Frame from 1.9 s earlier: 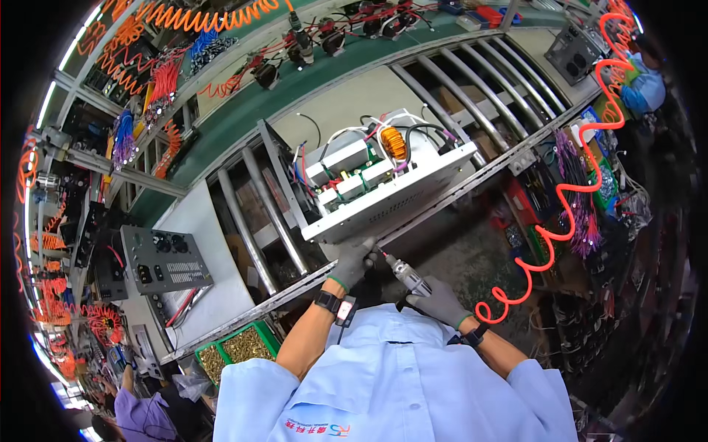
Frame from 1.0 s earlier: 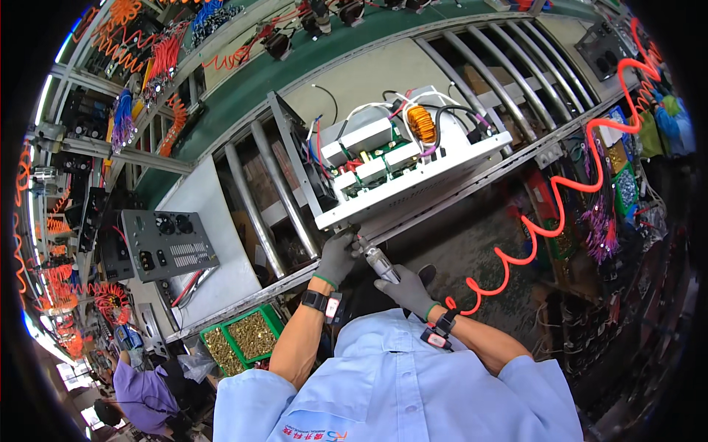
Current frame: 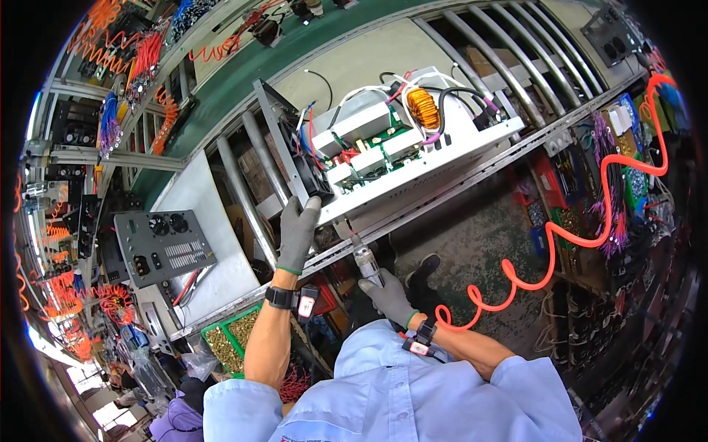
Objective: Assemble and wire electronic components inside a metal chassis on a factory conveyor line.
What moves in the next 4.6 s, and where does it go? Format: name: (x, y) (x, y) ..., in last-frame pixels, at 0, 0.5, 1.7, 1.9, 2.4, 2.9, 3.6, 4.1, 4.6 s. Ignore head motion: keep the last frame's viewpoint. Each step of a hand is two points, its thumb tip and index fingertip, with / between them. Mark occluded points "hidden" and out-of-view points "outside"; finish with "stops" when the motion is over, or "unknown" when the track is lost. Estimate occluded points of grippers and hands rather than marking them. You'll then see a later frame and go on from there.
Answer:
silver pneumatic screwdriver: (365, 261) (392, 275) hidden hidden hidden hidden hidden hidden hidden
open metal chassis with circuit board: (387, 149) (384, 145) (337, 229) stops
left hand: (316, 200)/(311, 203) (318, 206)/(315, 203) (313, 294)/(309, 298) (348, 330)/(346, 336) (342, 372)/(339, 375) (351, 421)/(349, 428) (321, 418)/(312, 417) outside outside
right hand: (362, 284)/(369, 281) (399, 298)/(406, 284) (540, 184)/(546, 183) (560, 165)/(553, 158) (471, 170)/(465, 165) (439, 251)/(439, 246) outside (337, 432)/(329, 429) (350, 418)/(334, 411)

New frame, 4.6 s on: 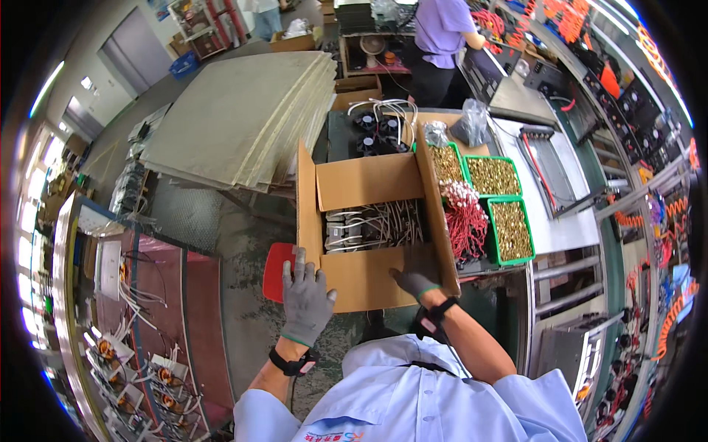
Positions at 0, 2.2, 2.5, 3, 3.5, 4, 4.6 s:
brown cardboard box: (374, 230) (366, 242) (365, 221) (359, 211) (359, 214) (351, 219) (367, 213)
left hand: (337, 292)/(323, 270) (348, 335)/(342, 330) (344, 316)/(338, 313) (333, 301)/(327, 296) (327, 296)/(324, 290) (319, 274)/(329, 279) (366, 282)/(367, 279)
right hand: (397, 272)/(410, 257) (411, 319)/(407, 309) (413, 295)/(407, 290) (405, 277)/(397, 278) (412, 288)/(404, 288) (425, 300)/(420, 298) (410, 273)/(435, 244)

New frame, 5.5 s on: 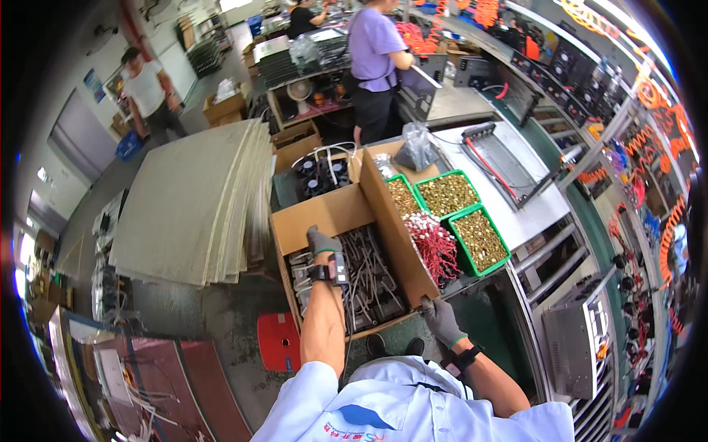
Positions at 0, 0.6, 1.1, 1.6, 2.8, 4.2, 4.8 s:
small transformer with white leads: hidden hidden hidden hidden hidden (397, 305) (398, 264)
left hand: (316, 223)/(319, 221) (324, 158)/(325, 160) (398, 303)/(384, 308) (382, 293)/(385, 289) (388, 284)/(391, 286) (393, 292)/(388, 300) (369, 252)/(376, 278)
right hand: (424, 298)/(427, 308) (423, 307)/(424, 298) (426, 318)/(429, 309) (478, 355)/(477, 350) (420, 331)/(418, 323) (402, 308)/(403, 300) (440, 271)/(441, 255)

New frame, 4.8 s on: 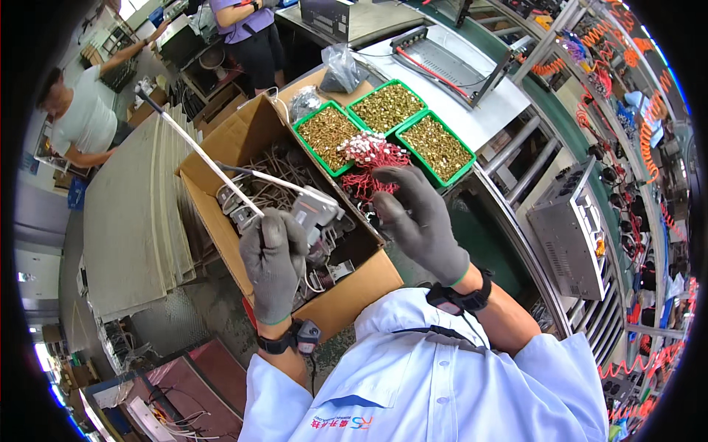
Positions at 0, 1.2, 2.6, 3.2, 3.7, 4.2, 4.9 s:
small transformer with white leads: (315, 215) (573, 287) (618, 295) (600, 279) (593, 272) (583, 272) (578, 269)
left hand: (273, 216)/(297, 242) (580, 253)/(575, 276) (601, 243)/(600, 244) (587, 252)/(582, 251) (592, 249)/(588, 246) (601, 256)/(599, 251) (599, 241)/(598, 239)
right hand: (375, 204)/(371, 183) (586, 292)/(580, 279) (623, 287)/(620, 289) (604, 269)/(608, 271) (594, 267)/(600, 268) (583, 266)/(585, 270) (579, 270)/(576, 269)

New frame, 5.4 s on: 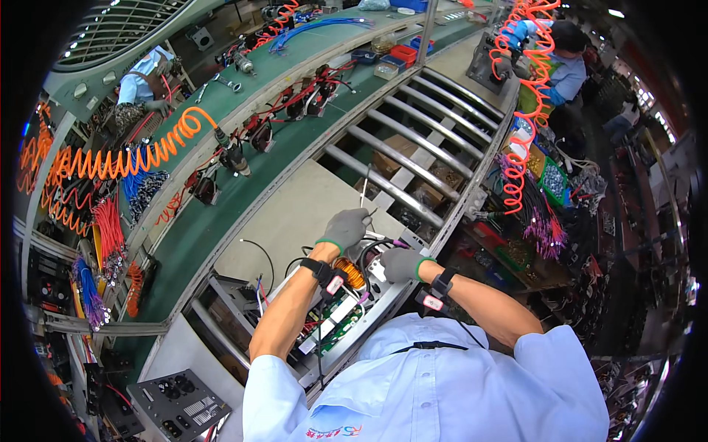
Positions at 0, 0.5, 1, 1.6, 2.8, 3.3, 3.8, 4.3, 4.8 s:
silver pneumatic screwdriver: hidden hidden hidden hidden (432, 320) (431, 325) (449, 330) (465, 330) (461, 329)
left hand: (366, 219)/(362, 219) (369, 236)/(359, 240) (360, 252)/(346, 240) (365, 404)/(361, 404) outside outside (328, 403)/(328, 402) (417, 309)/(423, 307) (424, 307)/(426, 308)
right hand: (388, 273)/(389, 272) (385, 280)/(389, 276) (475, 217)/(476, 213) (477, 231)/(475, 230) (450, 322)/(444, 311) (451, 329)/(443, 318) (469, 341)/(461, 325) (479, 345)/(476, 328) (477, 349)/(469, 338)

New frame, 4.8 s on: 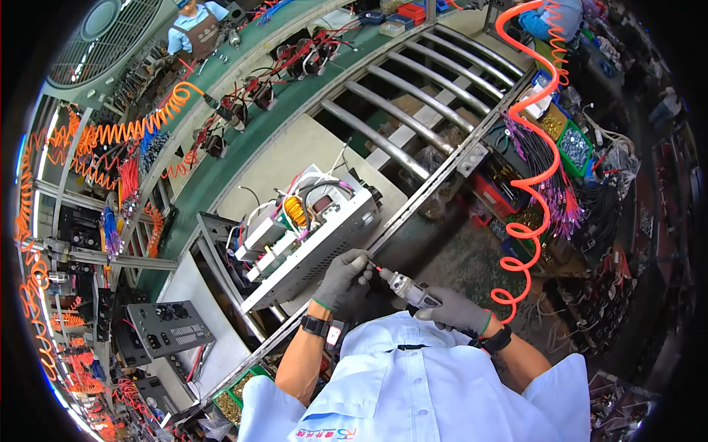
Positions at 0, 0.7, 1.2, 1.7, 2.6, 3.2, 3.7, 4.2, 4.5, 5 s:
silver pneumatic screwdriver: (408, 291) (389, 270) (393, 277) (402, 276) (396, 274) (401, 281) (409, 294) (405, 294) (393, 286) (379, 268)
left hand: (363, 254)/(370, 257) (331, 216)/(337, 211) (342, 223)/(341, 222) (343, 219)/(345, 220) (347, 226)/(348, 226) (327, 202)/(342, 194) (364, 247)/(373, 250) (364, 252)/(371, 258) (360, 256)/(361, 263) (335, 238)/(329, 228)
right hand: (420, 318)/(420, 304) (388, 290)/(399, 278) (389, 294)/(401, 282) (397, 294)/(408, 286) (390, 290)/(402, 283) (400, 302)/(411, 291) (412, 320)/(423, 305) (408, 320)/(418, 305) (394, 310)/(406, 297) (377, 291)/(389, 281)

